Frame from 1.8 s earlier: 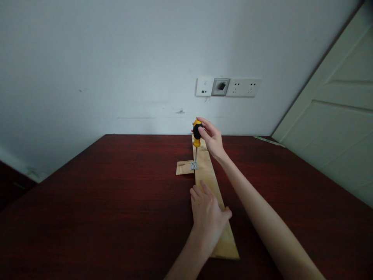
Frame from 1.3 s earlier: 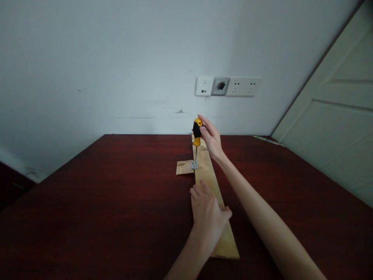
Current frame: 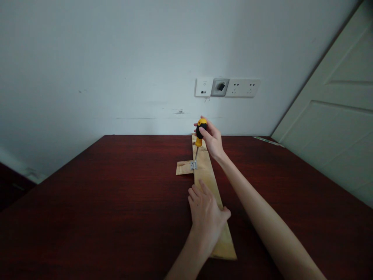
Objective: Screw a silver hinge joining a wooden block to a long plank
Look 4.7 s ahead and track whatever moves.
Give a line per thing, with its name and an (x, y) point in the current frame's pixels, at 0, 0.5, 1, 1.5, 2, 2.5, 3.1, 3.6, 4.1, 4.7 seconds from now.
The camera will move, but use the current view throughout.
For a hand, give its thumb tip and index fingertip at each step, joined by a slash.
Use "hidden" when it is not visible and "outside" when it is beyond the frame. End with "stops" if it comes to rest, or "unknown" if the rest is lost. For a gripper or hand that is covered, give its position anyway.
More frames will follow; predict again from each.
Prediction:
yellow and black screwdriver: (199, 138) (199, 139) (201, 138) (204, 136) (202, 136) (203, 135) (202, 136) (199, 133) stops

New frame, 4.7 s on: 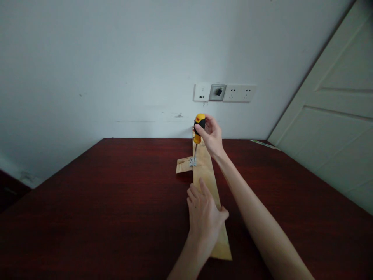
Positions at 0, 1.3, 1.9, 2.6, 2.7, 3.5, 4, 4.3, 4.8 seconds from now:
yellow and black screwdriver: (198, 135) (219, 165) (217, 160) (216, 160) (215, 160) (226, 150) (228, 122) (213, 125) (203, 126)
left hand: (218, 208)/(199, 180) (217, 207)/(199, 179) (217, 201)/(193, 177) (199, 175)/(200, 182) (199, 176)/(200, 182) (199, 178)/(198, 184) (198, 180)/(197, 185) stops
right hand: (196, 125)/(201, 117) (203, 154)/(209, 154) (205, 147)/(210, 147) (203, 147)/(209, 148) (202, 148)/(209, 148) (214, 132)/(219, 133) (236, 99)/(233, 102) (224, 105)/(218, 107) (210, 112)/(206, 104)

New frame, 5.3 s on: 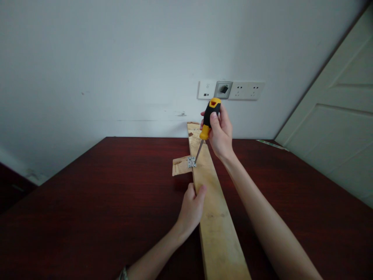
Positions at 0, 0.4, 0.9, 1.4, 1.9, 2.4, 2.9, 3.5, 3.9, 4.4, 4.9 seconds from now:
yellow and black screwdriver: (207, 128) (207, 127) (206, 128) (205, 129) (201, 134) (198, 135) stops
right hand: (212, 113)/(211, 104) (213, 113)/(211, 102) (211, 114)/(211, 103) (211, 115)/(208, 105) (195, 124)/(200, 116) (198, 123)/(203, 116) (195, 123)/(201, 115) (193, 124)/(198, 118) (198, 121)/(198, 117) (198, 120)/(196, 118) (201, 119)/(195, 122)

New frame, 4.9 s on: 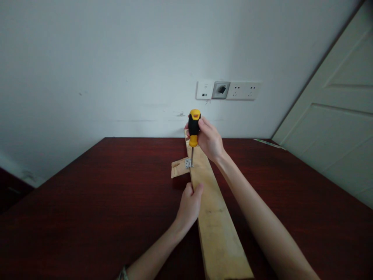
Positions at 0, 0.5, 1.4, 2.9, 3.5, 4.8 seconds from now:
yellow and black screwdriver: (194, 135) (195, 135) (195, 137) (196, 136) (202, 130) (186, 128)
right hand: (199, 119)/(193, 122) (205, 117)/(194, 121) (197, 123)/(194, 118) (194, 126)/(195, 112) (210, 115)/(206, 101) (181, 115)/(183, 101)

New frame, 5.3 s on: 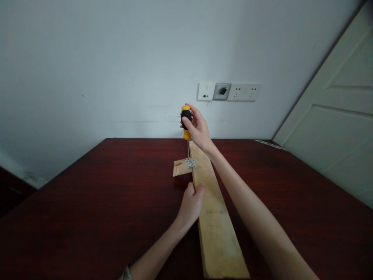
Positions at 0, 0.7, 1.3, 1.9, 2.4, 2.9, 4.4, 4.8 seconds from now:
right hand: (183, 118)/(184, 104) (184, 116)/(184, 102) (182, 119)/(183, 104) (180, 120)/(180, 105) (183, 120)/(182, 105) (176, 126)/(178, 109) (185, 117)/(176, 107) (179, 121)/(174, 111)

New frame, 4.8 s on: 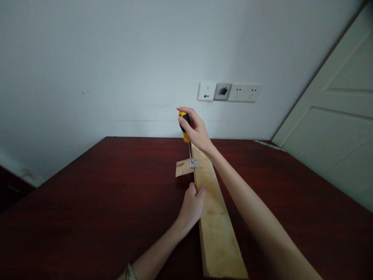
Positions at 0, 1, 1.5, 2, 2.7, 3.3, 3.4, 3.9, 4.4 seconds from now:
right hand: (181, 120)/(176, 111) (175, 121)/(178, 105) (181, 117)/(182, 103) (184, 112)/(179, 109) (182, 114)/(178, 114) (181, 114)/(177, 119) (185, 112)/(178, 119) (178, 113)/(172, 112) (170, 122)/(175, 117)

